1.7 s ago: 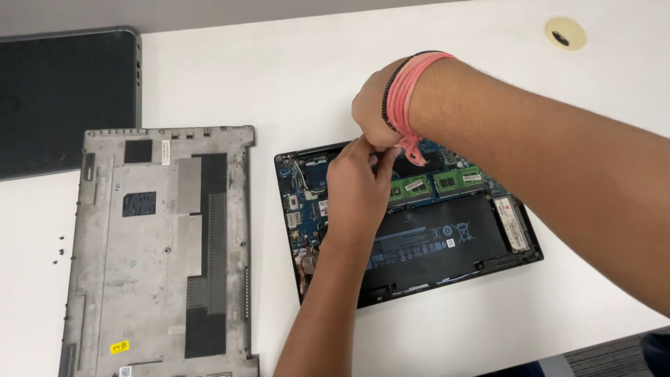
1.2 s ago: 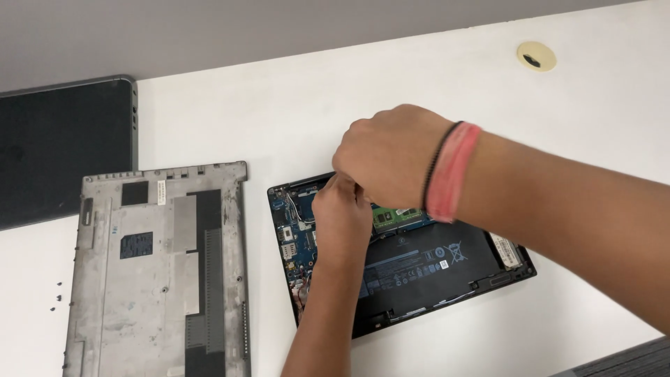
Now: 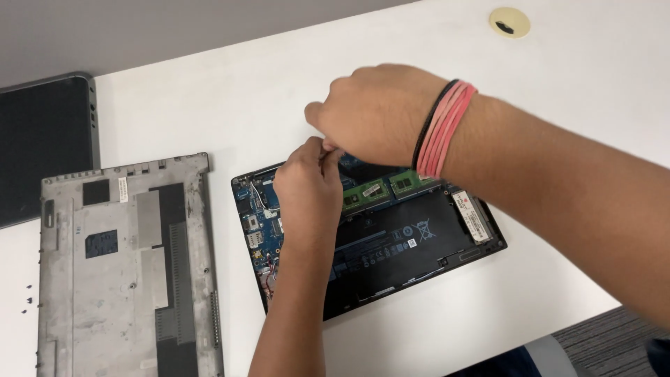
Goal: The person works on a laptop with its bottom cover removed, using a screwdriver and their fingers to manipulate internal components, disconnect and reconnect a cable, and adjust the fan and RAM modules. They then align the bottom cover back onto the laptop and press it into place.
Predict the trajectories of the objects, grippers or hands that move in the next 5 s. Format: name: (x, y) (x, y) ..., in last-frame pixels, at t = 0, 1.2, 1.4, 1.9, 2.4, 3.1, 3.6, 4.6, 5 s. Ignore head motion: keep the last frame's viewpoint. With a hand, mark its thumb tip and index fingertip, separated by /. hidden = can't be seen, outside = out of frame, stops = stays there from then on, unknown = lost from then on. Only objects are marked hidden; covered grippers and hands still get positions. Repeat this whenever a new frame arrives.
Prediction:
blue-handled screwdriver: hidden (323, 134) (338, 132) (352, 137) (331, 148) (319, 136) (314, 158) (310, 156) (322, 132)
left hand: (331, 145)/(326, 156) (315, 221)/(300, 183) (313, 214)/(302, 183) (309, 209)/(299, 178) stops
right hand: (337, 136)/(340, 118) (345, 128)/(369, 125) (354, 124)/(345, 107) (336, 130)/(355, 116) (348, 133)/(340, 136) (328, 137)/(324, 133) (323, 141)/(326, 127) (305, 145)/(317, 137) (331, 133)/(330, 114)

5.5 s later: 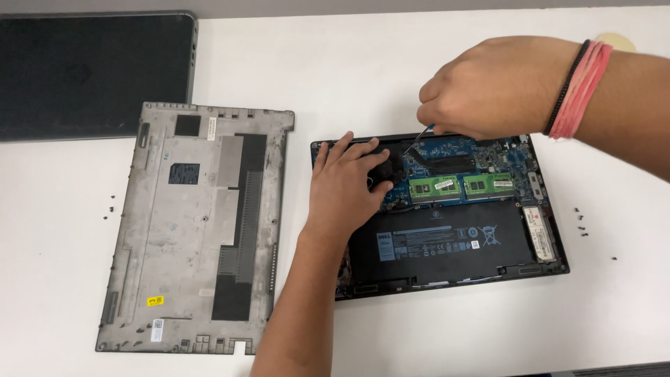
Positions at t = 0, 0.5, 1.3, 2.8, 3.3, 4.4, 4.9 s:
blue-handled screwdriver: (429, 127) (435, 124) (443, 120) (438, 110) (423, 128) (463, 85) (419, 133)
right hand: (445, 127)/(449, 114) (448, 104)/(469, 100) (452, 112)/(466, 102) (446, 113)/(446, 95) (447, 130)/(438, 116) (442, 113)/(451, 102) (459, 115)/(458, 111)

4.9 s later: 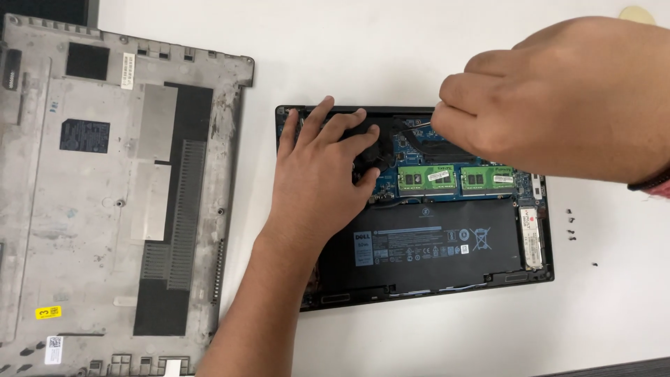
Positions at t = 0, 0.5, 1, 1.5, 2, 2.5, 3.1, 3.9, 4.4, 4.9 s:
blue-handled screwdriver: (429, 125) (441, 109) (441, 112) (455, 97) (448, 103) (441, 109) (439, 112) (442, 103) (579, 110) (569, 258)
left hand: (375, 173)/(373, 135) (373, 173)/(374, 136) (372, 172)/(372, 134) (370, 172)/(371, 134) (427, 123)/(424, 118) (425, 124)/(428, 119) (433, 122)/(422, 124) (431, 117)/(424, 102) (374, 192)/(371, 120) (373, 189)/(385, 119)
right hand: (486, 113)/(486, 106) (459, 97)/(525, 93) (473, 120)/(475, 98) (451, 81)/(479, 92) (457, 114)/(468, 117) (465, 121)/(471, 86) (478, 123)/(497, 75) (468, 108)/(474, 61) (613, 118)/(600, 167) (594, 269)/(559, 271)

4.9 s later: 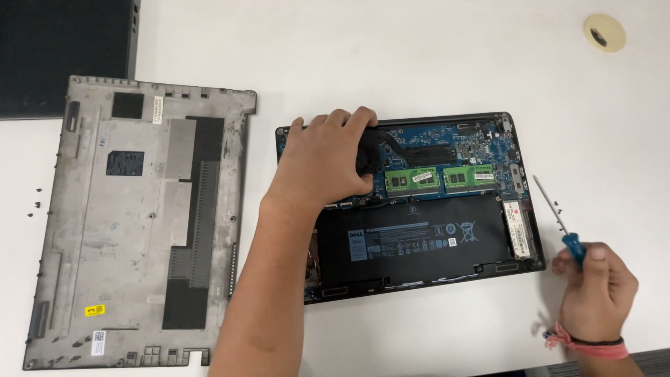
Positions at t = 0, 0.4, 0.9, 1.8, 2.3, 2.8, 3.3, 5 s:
blue-handled screwdriver: (571, 240) (554, 238) (553, 239) (547, 239) (542, 221) (542, 213) (544, 221) (549, 180)
left hand: (365, 185)/(370, 125) (365, 185)/(381, 136) (368, 182)/(380, 138) (373, 174)/(382, 140) (369, 184)/(379, 130) (369, 189)/(380, 124) (373, 187)/(381, 123) unknown
right hand: (595, 247)/(564, 254) (584, 243)/(553, 255) (580, 242)/(552, 254) (578, 243)/(549, 252) (562, 237)/(556, 234) (558, 234)/(568, 225) (561, 240)/(568, 237) (575, 218)/(584, 210)

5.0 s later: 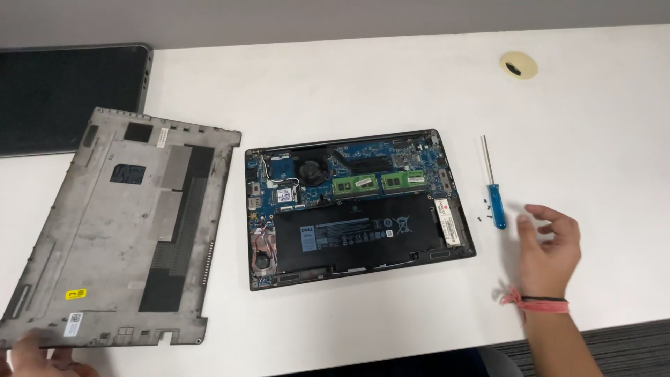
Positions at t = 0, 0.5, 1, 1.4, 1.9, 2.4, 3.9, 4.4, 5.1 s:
blue-handled screwdriver: (493, 186) (520, 184) (544, 173) (521, 171) (508, 186) stops
laptop bottom cover: hidden hidden (147, 243) (313, 225) (338, 231) (339, 230) (273, 290) (392, 123) (522, 162)
right hand: (520, 218)/(526, 211) (531, 218)/(540, 207) (576, 203)/(571, 200) (575, 193)/(579, 187) unknown

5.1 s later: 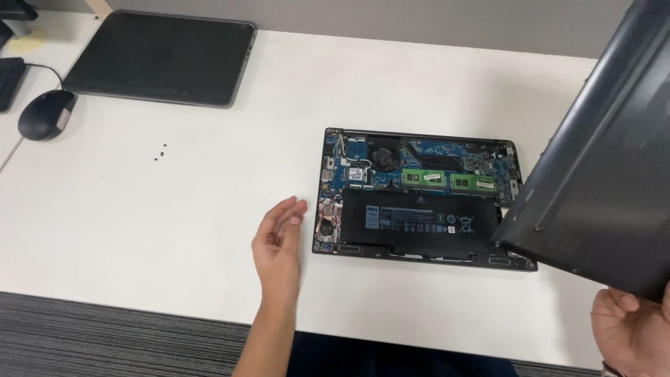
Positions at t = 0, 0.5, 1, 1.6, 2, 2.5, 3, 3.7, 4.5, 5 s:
laptop bottom cover: (612, 178) (611, 201) (596, 171) (438, 177) (452, 206) (446, 230) (468, 177) (488, 162) (626, 179) (623, 142)
open laptop with exposed internals: (422, 196) (428, 201) (440, 203) (554, 222) (554, 222) (554, 222) (554, 222) (391, 189) (423, 191) (413, 197)
left hand: (295, 216)/(293, 198) (333, 239)/(328, 208) (343, 242)/(341, 216) (387, 281)/(375, 251) (355, 275)/(351, 238) (346, 232)/(350, 215) (299, 174)/(296, 154) (315, 205)/(313, 177) (314, 203)/(310, 196) (324, 199)/(311, 195)
right hand: (666, 289)/(629, 276) (663, 325)/(666, 339) outside/(639, 294) (527, 296)/(501, 292) (531, 299)/(504, 274) (479, 311)/(466, 286) (460, 246)/(458, 227) (500, 229)/(500, 220) (592, 248)/(605, 233) (595, 224)/(600, 204)

